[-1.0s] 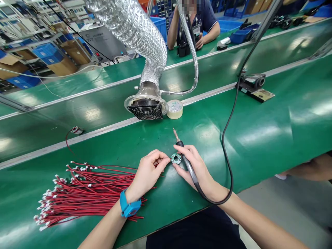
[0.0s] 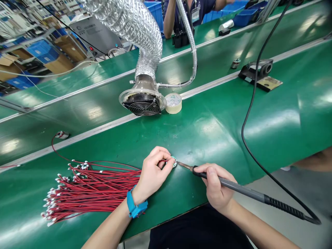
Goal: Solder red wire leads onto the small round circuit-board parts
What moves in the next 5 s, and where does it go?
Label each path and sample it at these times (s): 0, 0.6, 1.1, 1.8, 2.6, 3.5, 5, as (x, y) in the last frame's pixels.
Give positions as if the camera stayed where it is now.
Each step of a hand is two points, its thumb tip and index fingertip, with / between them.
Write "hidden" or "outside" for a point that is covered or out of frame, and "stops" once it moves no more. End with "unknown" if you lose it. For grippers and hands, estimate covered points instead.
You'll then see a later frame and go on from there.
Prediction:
soldering iron: (228, 184) (230, 184) (223, 182) (230, 181) (196, 167) (191, 165) (194, 165)
round circuit-board part: (174, 163) (174, 162) (173, 163) (173, 162) (173, 162) (174, 163) (117, 119)
left hand: (173, 159)/(172, 164) (173, 159)/(172, 165) (173, 159)/(172, 165) (173, 160)/(173, 165) (173, 158)/(172, 165) (174, 157)/(172, 164) (122, 119)/(116, 120)
right hand: (207, 168)/(195, 171) (210, 168)/(197, 170) (205, 165)/(193, 169) (210, 165)/(196, 168) (182, 165)/(182, 149) (178, 166)/(177, 148) (183, 163)/(181, 148)

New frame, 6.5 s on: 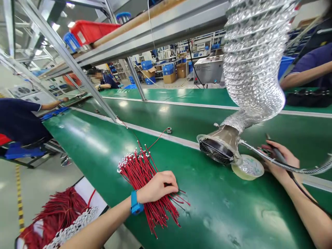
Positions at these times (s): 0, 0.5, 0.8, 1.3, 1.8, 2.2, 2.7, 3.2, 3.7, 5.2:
soldering iron: (279, 156) (274, 186) (270, 211) outside outside outside (240, 245) outside outside outside
round circuit-board part: hidden hidden hidden (242, 244) (235, 236) (233, 230) (224, 220) (212, 213) (209, 211) (204, 205)
red wire lead: hidden (143, 144) (142, 142) (151, 122) (168, 162) (168, 164) (165, 172) (171, 168) (169, 169) (168, 168)
left hand: (182, 190)/(178, 194) (145, 136)/(143, 130) (134, 131)/(132, 126) (140, 127)/(140, 128) (183, 177)/(181, 177) (203, 204)/(204, 199) (217, 210)/(213, 213) (219, 217)/(214, 220) stops

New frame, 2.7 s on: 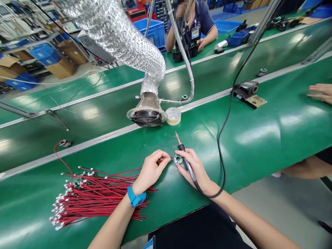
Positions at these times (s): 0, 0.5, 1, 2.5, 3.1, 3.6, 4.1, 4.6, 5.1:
soldering iron: (187, 163) (189, 163) (209, 178) (211, 160) (203, 116) (208, 95) (215, 86) (214, 92) (211, 134)
round circuit-board part: (178, 159) (171, 163) (170, 163) (168, 163) (162, 166) (108, 124) (101, 130) stops
round circuit-board part: (185, 98) (185, 98) (185, 98) hidden hidden hidden hidden (127, 122) (168, 165)
round circuit-board part: hidden hidden hidden hidden (232, 81) (232, 81) (223, 96) (215, 111) (205, 129)
red wire lead: (132, 170) (134, 162) (134, 165) (132, 165) (124, 168) (81, 136) (83, 131) stops
left hand: (170, 158)/(170, 162) (172, 161)/(171, 166) (173, 160)/(172, 165) (173, 159)/(172, 165) (168, 164)/(167, 156) (113, 121)/(114, 118) (136, 120)/(138, 112) (131, 127)/(129, 124) (151, 166)/(151, 158)
right hand: (180, 164)/(176, 152) (180, 163)/(177, 150) (197, 169)/(189, 170) (200, 151)/(194, 147) (199, 112)/(197, 106) (206, 94)/(206, 86) (212, 86)/(215, 79) (209, 92)/(211, 85) (202, 133)/(201, 118)

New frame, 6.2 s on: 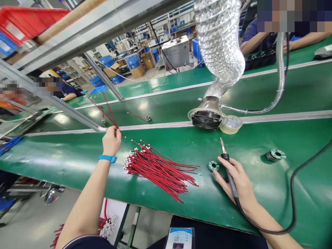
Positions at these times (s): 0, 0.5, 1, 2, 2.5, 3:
soldering iron: (230, 176) (231, 175) (233, 177) (234, 176) (279, 207) (278, 205)
round circuit-board part: (213, 166) (218, 167) (220, 169) (218, 168) stops
small bunch of red wire leads: (108, 114) (168, 153) hidden hidden hidden hidden
red wire lead: hidden hidden (173, 154) (189, 159) (192, 159) (193, 160)
left hand: (118, 132)/(119, 131) (179, 164)/(180, 164) (198, 166)/(197, 168) (219, 167)/(216, 170) (220, 166)/(218, 170) (220, 166)/(219, 170)
right hand: (216, 170)/(218, 156) (220, 171)/(219, 159) (220, 173)/(222, 160) (223, 174)/(222, 158) (259, 190)/(248, 185) (258, 189)/(247, 183)

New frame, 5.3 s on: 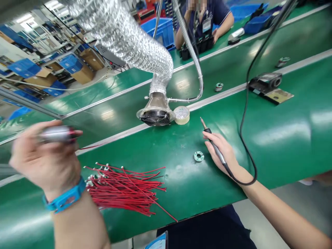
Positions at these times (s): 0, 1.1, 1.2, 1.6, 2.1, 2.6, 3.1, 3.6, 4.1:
soldering iron: (216, 148) (215, 96) (216, 100) (228, 131) (213, 186) (203, 148) (195, 165) stops
round circuit-board part: (58, 135) (117, 125) stops
round circuit-board part: (219, 87) (209, 97) (209, 98) (216, 127) (199, 181) (194, 145) (184, 162) (184, 164) (187, 163)
red wire lead: (91, 146) (99, 132) stops
red wire lead: (161, 207) (161, 207) (168, 210) (162, 186) (170, 182) (168, 181) (151, 170) stops
left hand: (62, 139)/(63, 124) (161, 200)/(161, 199) (167, 220)/(166, 219) (171, 188)/(173, 190) (185, 178)/(186, 182) (183, 175)/(184, 179) (180, 162)/(180, 166) (179, 161)/(180, 165) (182, 165)/(183, 168)
right hand: (207, 143)/(202, 133) (207, 96)/(216, 105) (207, 99)/(213, 103) (215, 126)/(216, 117) (203, 183)/(199, 169) (194, 148)/(190, 136) (184, 170)/(182, 154) (184, 168)/(181, 154) (186, 169)/(179, 155)

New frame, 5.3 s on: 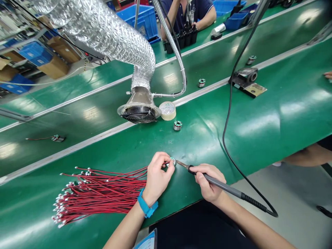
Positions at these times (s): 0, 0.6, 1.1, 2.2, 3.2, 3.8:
soldering iron: (215, 181) (212, 177) (214, 144) (210, 138) (190, 168) (188, 167)
round circuit-board part: (172, 162) (173, 161) (173, 160) (147, 153) (94, 126) (94, 126)
round circuit-board part: (201, 83) (201, 83) (201, 83) (193, 135) (166, 173) (174, 170)
red wire lead: (141, 170) (143, 169) (144, 168) (105, 171) (78, 147) (78, 147)
red wire lead: hidden hidden hidden hidden (117, 159) (140, 168)
left hand: (171, 161)/(172, 165) (171, 161)/(173, 165) (171, 162)/(172, 166) (155, 154)/(151, 150) (125, 155)/(123, 160) (172, 170)/(173, 172)
right hand: (198, 172)/(190, 171) (196, 168)/(188, 169) (201, 137)/(195, 133) (198, 136)/(198, 125) (182, 166)/(178, 154) (178, 170)/(174, 154)

